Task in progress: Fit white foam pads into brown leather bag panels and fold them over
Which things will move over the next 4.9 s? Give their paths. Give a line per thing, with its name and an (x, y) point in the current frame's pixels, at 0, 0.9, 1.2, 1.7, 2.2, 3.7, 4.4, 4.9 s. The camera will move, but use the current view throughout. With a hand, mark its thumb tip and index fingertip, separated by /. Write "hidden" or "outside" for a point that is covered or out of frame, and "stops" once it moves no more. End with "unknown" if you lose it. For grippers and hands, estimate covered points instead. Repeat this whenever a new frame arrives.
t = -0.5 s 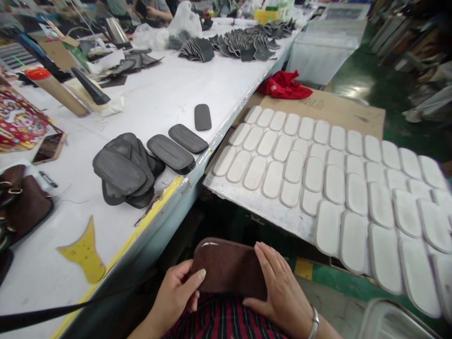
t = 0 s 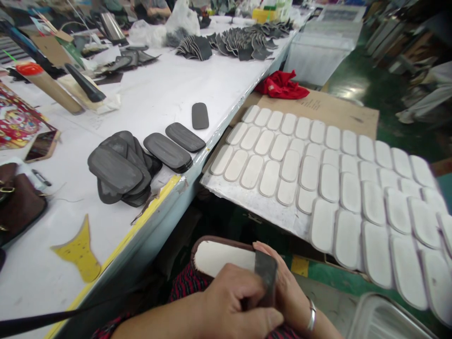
brown leather bag with oval base panel: (233, 264) (224, 263) (226, 262) (224, 264) (222, 263) (220, 265) (224, 264) (227, 268)
left hand: (277, 319)/(249, 320) (198, 260)/(188, 277) (197, 258)/(189, 274) (185, 255)/(184, 266) (206, 275)/(197, 242) (197, 268)/(199, 243) (191, 264)/(197, 244) (206, 276)/(198, 241)
right hand: (256, 285)/(258, 247) (236, 290)/(237, 245) (233, 288)/(236, 246) (219, 283)/(226, 243) (213, 281)/(220, 241) (208, 281)/(203, 249) (209, 283)/(201, 253) (232, 293)/(217, 275)

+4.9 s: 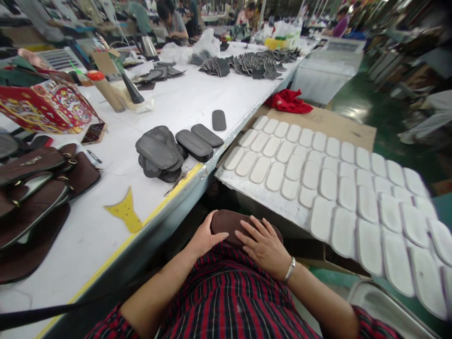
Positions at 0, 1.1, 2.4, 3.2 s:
brown leather bag with oval base panel: (242, 230) (248, 231) (251, 234) (184, 230)
right hand: (245, 247)/(234, 234) (217, 257)/(220, 220) (268, 251)/(272, 219) (200, 177)/(190, 170)

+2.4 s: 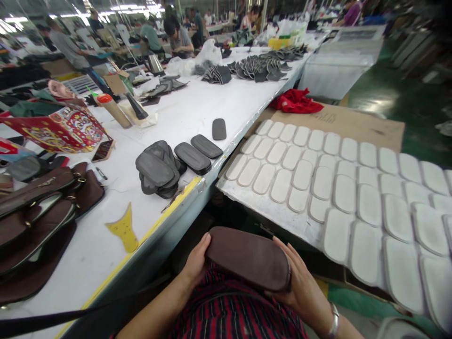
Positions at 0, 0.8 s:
brown leather bag with oval base panel: (247, 259) (165, 263)
right hand: (266, 281)/(270, 243) (179, 207)/(175, 194)

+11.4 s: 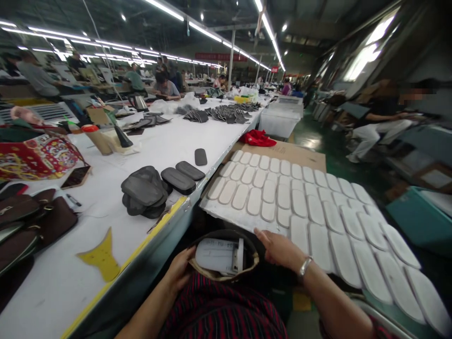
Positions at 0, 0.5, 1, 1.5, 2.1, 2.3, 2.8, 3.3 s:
open-ended brown leather bag body: (225, 256) (232, 258) (230, 259) (230, 265) (232, 266) (230, 264) (227, 261) (227, 259)
left hand: (199, 249)/(201, 249) (203, 249)/(204, 242) (214, 237)/(212, 246) (199, 247)/(191, 258) (195, 250)/(190, 263) (196, 248)/(197, 263) (199, 251)/(193, 265) (196, 247)/(194, 260)
right hand: (255, 244)/(257, 246) (255, 257)/(254, 250) (246, 241)/(248, 251) (268, 272)/(264, 275) (267, 271)/(266, 279) (264, 263)/(265, 279) (263, 269)/(263, 275) (263, 260)/(263, 274)

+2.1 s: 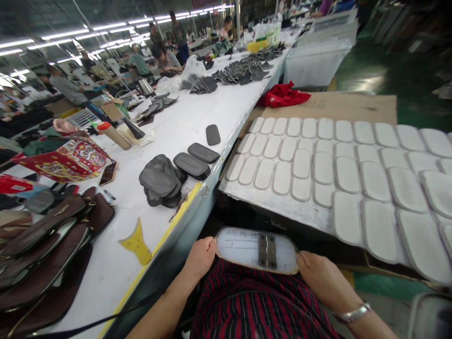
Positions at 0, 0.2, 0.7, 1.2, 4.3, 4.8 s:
open-ended brown leather bag body: (257, 253) (255, 252) (252, 248) (251, 246) hidden (259, 253)
oval panel with white foam pad: (347, 218) (347, 218) (347, 218) (347, 218) (347, 215) (322, 240)
right hand: (302, 263)/(301, 271) (297, 256)/(299, 272) (296, 263)/(297, 268) (296, 252)/(297, 267) (344, 227)/(343, 232) (342, 270)/(330, 264)

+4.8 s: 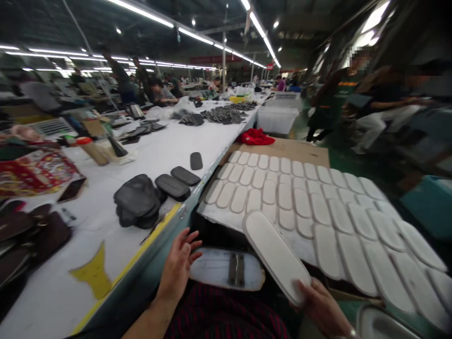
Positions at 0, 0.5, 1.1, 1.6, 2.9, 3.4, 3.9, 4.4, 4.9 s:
open-ended brown leather bag body: (226, 271) (223, 281) (227, 283) (227, 281) (219, 276) (219, 278) (220, 276) stops
oval panel with white foam pad: (277, 256) (226, 272) (226, 272) (225, 271) (222, 267) (224, 271) (224, 270) (225, 268) (224, 265)
left hand: (181, 245)/(182, 233) (172, 261)/(191, 255) (196, 273)/(190, 256) (192, 267)/(191, 255) (237, 295)/(247, 275) (242, 312)/(250, 279) (243, 310)/(250, 278) (249, 320)/(250, 278) (248, 308)/(248, 274)
right hand: (292, 281)/(285, 280) (247, 266)/(241, 262) (245, 268)/(242, 267) (241, 267)/(242, 269) (258, 275)/(264, 291) (259, 274)/(264, 278) (257, 254)/(259, 262) (262, 263)/(262, 275) (262, 269)/(262, 278)

